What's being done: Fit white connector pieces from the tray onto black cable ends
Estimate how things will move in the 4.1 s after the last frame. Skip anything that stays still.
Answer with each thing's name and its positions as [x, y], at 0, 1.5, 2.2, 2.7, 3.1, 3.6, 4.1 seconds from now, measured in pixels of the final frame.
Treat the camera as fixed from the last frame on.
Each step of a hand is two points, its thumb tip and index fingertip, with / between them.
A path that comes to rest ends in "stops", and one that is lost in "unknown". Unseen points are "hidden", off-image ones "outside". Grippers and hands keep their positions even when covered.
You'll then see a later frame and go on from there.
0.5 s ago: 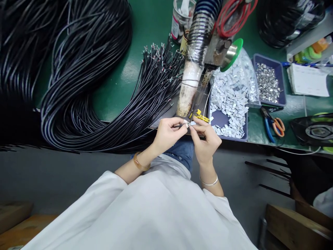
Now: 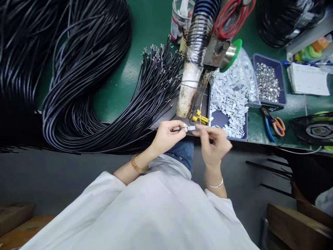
black cable with white end: [179, 128] [176, 135] [180, 132] [179, 133] [179, 134] [178, 130] [178, 130]
left hand: [187, 132]/[188, 134] [190, 137]/[189, 136] [194, 137]/[189, 138] [190, 138]/[188, 138] [193, 136]/[190, 139] [192, 135]/[187, 135] [191, 133]/[186, 134]
right hand: [203, 131]/[203, 132] [222, 119]/[224, 122] [193, 132]/[192, 133] [193, 134]/[192, 133] [201, 132]/[200, 136] [193, 136]/[191, 136] [195, 136]/[194, 137]

